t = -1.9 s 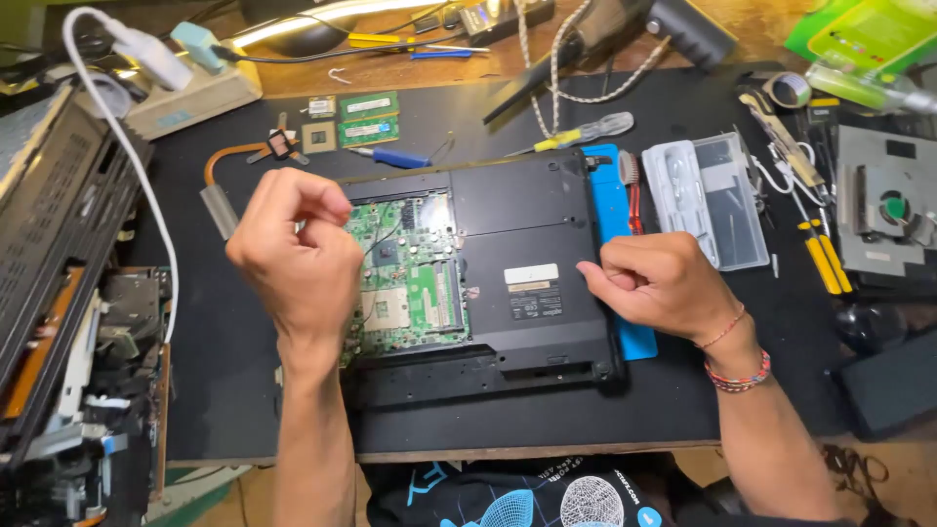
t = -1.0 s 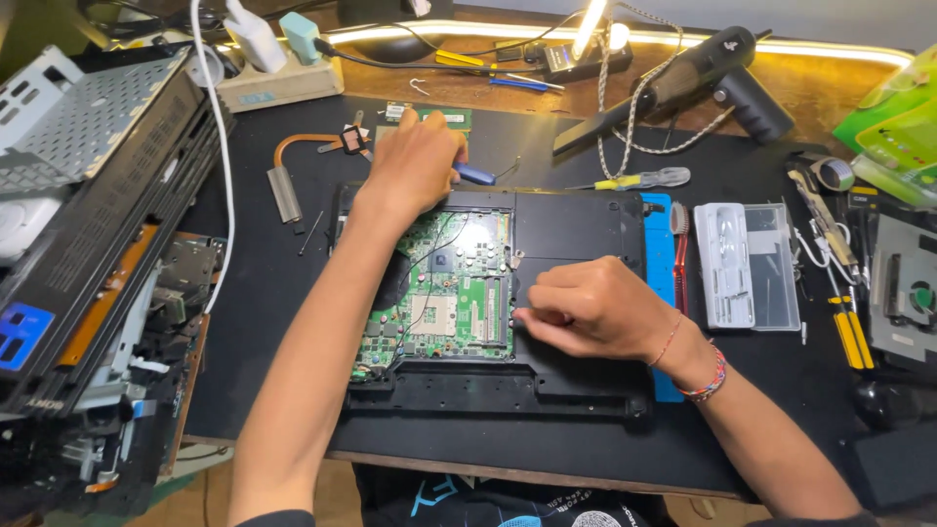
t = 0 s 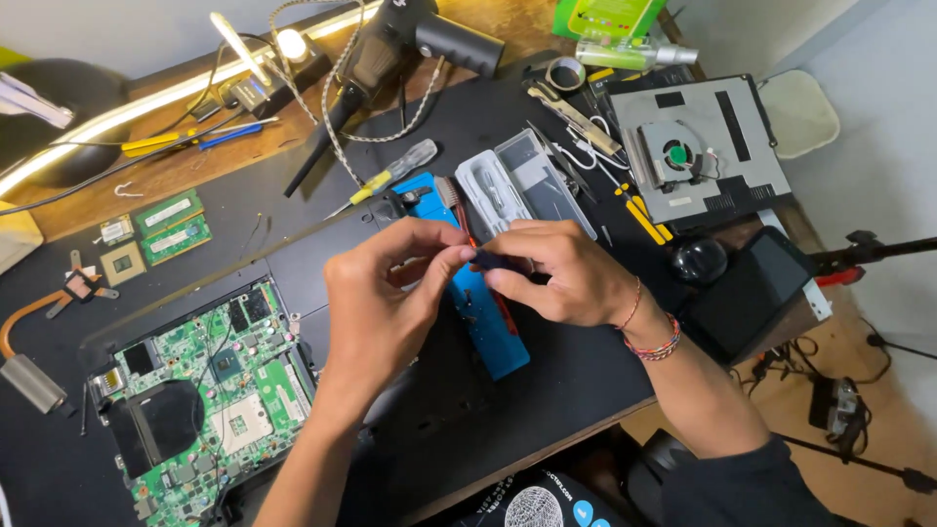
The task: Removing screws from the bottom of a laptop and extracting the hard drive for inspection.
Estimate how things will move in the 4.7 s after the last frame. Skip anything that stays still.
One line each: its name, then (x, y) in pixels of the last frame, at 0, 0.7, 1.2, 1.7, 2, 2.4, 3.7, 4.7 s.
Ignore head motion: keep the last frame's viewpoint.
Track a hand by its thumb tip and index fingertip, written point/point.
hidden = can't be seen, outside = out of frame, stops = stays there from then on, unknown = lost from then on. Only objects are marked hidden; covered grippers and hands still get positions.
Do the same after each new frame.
blue-handled screwdriver: (498, 262) (576, 208) (565, 233) (549, 224) (543, 224) (545, 223) (469, 297) (456, 310)
left hand: (464, 244)/(463, 250) (511, 277)/(519, 269) (514, 243)/(523, 238) (497, 240)/(505, 226) (512, 247)/(517, 240) (507, 230)/(505, 236) (386, 298)/(391, 304) (383, 308)/(395, 314)
right hand: (487, 277)/(489, 268) (567, 217)/(563, 221) (562, 241)/(552, 241) (544, 233)/(539, 234) (544, 226)/(542, 231) (529, 229)/(524, 227) (435, 306)/(446, 313) (418, 318)/(433, 319)

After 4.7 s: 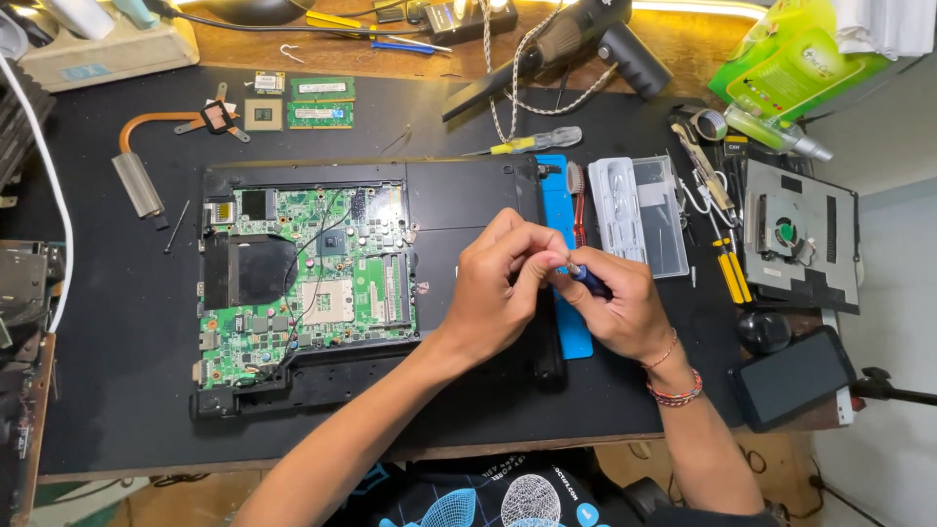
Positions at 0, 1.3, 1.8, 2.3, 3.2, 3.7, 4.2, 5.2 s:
blue-handled screwdriver: (589, 280) (495, 221) (516, 220) (508, 222) (494, 232) (430, 234) (424, 233) (495, 200)
left hand: (560, 246)/(563, 256) (417, 214)/(430, 211) (422, 228)/(431, 220) (425, 231)/(431, 222) (421, 231)/(422, 213) (384, 224)/(392, 207) (388, 220)/(389, 206) (409, 217)/(405, 208)
right hand: (556, 273)/(561, 280) (495, 213)/(488, 219) (521, 216)/(514, 218) (508, 218)/(510, 216) (479, 232)/(472, 221) (431, 226)/(427, 226) (435, 214)/(446, 223) (485, 205)/(478, 202)

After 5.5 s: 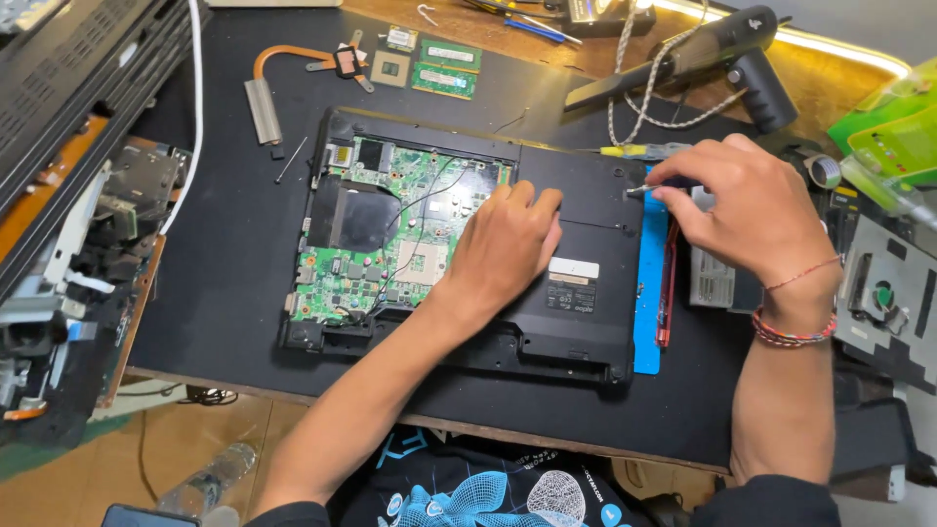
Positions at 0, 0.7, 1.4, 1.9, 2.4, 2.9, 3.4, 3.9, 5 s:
blue-handled screwdriver: (653, 187) (637, 194) (668, 195) (670, 200) (675, 199) (666, 205) (671, 202) (667, 197) (624, 217)
black plastic drive bay cover: (577, 190) (577, 190) (577, 190) (586, 189) (593, 193) (594, 184) (583, 148) (589, 110) (541, 88)
left hand: (550, 216)/(545, 215) (551, 218)/(550, 207) (568, 223)/(555, 191) (587, 228)/(568, 184) (593, 233)/(574, 177) (607, 216)/(567, 153) (621, 155)/(571, 141) (608, 74)/(622, 44) (589, 195)/(587, 153)
right hand: (667, 193)/(654, 189) (648, 193)/(641, 191) (651, 199)/(651, 192) (653, 202)/(655, 191) (658, 200)/(659, 192) (657, 202)/(662, 199) (658, 198)/(667, 198) (652, 195)/(659, 200) (615, 223)/(615, 216)

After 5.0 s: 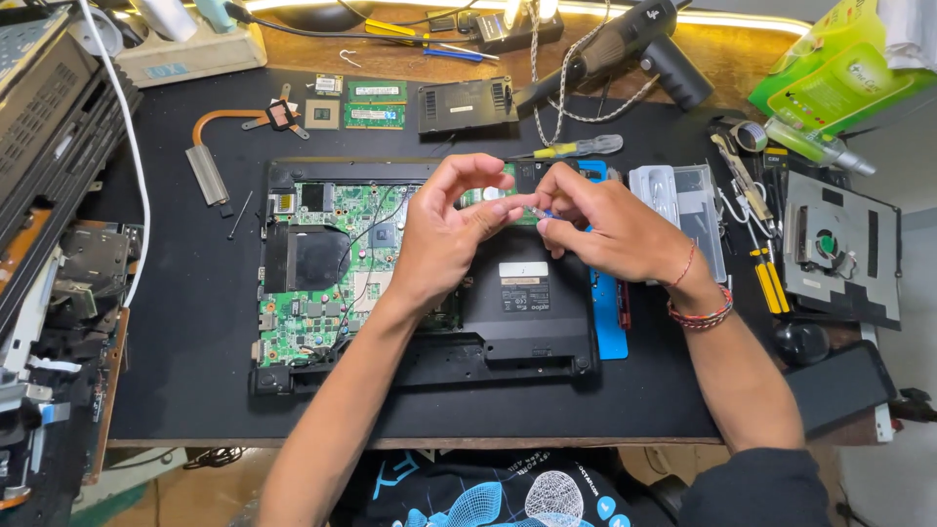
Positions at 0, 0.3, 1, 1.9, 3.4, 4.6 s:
blue-handled screwdriver: (548, 215) (552, 232) (565, 240) (698, 245) (643, 230) hidden
left hand: (508, 201)/(500, 162) (517, 225)/(494, 182) (538, 230)/(537, 220) (673, 247)/(678, 248) (676, 212)/(663, 177) (445, 201)/(471, 184)
right hand: (539, 222)/(539, 215) (531, 234)/(535, 222) (551, 246)/(555, 236) (701, 236)/(711, 233) (665, 233)/(668, 220) (569, 211)/(566, 197)

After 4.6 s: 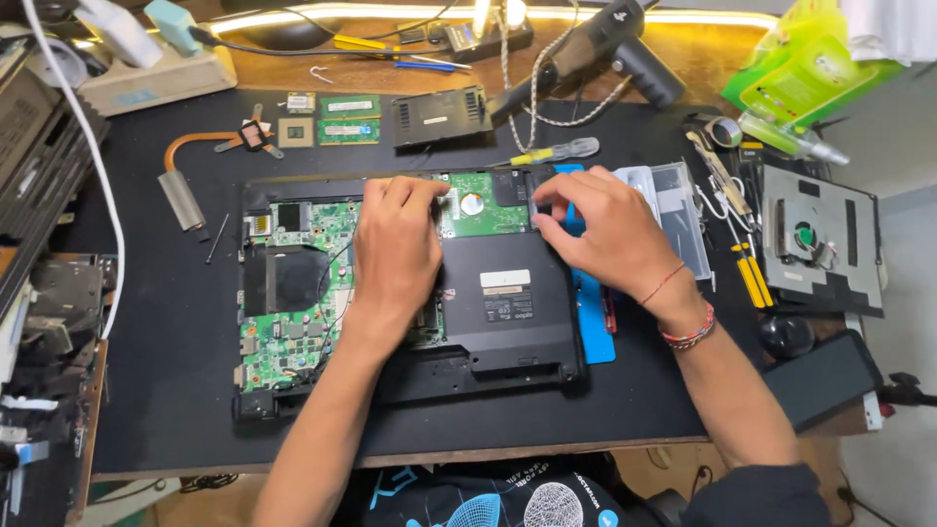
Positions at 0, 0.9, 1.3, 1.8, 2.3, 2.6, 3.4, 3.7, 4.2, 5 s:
2.5-inch WD hard drive: (488, 203) (488, 203) (488, 203) (488, 203) (512, 210) (513, 216) (517, 213) (509, 216) (528, 208) (554, 192)
left hand: (418, 214)/(443, 196) (403, 224)/(427, 191) (424, 214)/(433, 192) (435, 184)/(434, 175) (483, 220)/(530, 195) (453, 231)/(533, 213) (518, 244)/(535, 207) (522, 228)/(535, 205) (523, 239)/(547, 171) (574, 229)/(599, 107)
right hand: (543, 219)/(539, 205) (528, 206)/(531, 188) (540, 206)/(536, 180) (537, 192)/(535, 179) (553, 214)/(552, 188) (553, 215)/(557, 193) (558, 218)/(560, 198) (556, 215)/(558, 195) (556, 217)/(555, 187) (569, 226)/(553, 166)

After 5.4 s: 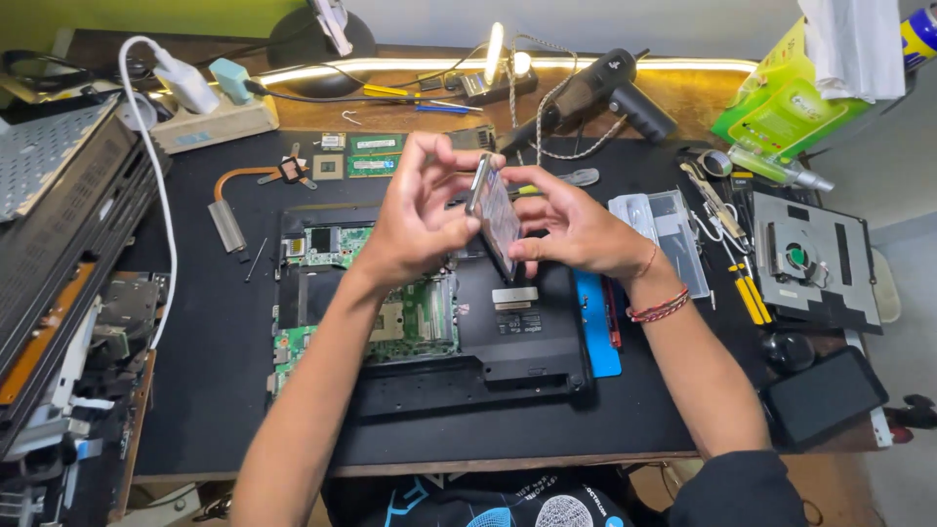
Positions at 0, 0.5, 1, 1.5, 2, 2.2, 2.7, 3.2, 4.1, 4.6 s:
2.5-inch WD hard drive: (495, 217) (480, 247) (490, 256) (463, 272) (469, 243) (469, 245) (465, 249) (464, 252) (462, 255) (470, 242)
left hand: (485, 222)/(451, 156) (462, 269)/(449, 219) (479, 293)/(454, 227) (423, 173)/(400, 163) (427, 205)/(422, 195) (425, 207)/(421, 198) (424, 207)/(420, 200) (423, 204)/(417, 199) (420, 205)/(412, 203) (452, 236)/(424, 185)
right hand: (506, 256)/(489, 180) (484, 211)/(482, 172) (503, 200)/(470, 189) (467, 292)/(451, 209) (458, 285)/(454, 204) (460, 289)/(455, 205) (466, 300)/(457, 207) (464, 316)/(466, 174) (476, 329)/(460, 178) (474, 306)/(481, 171)

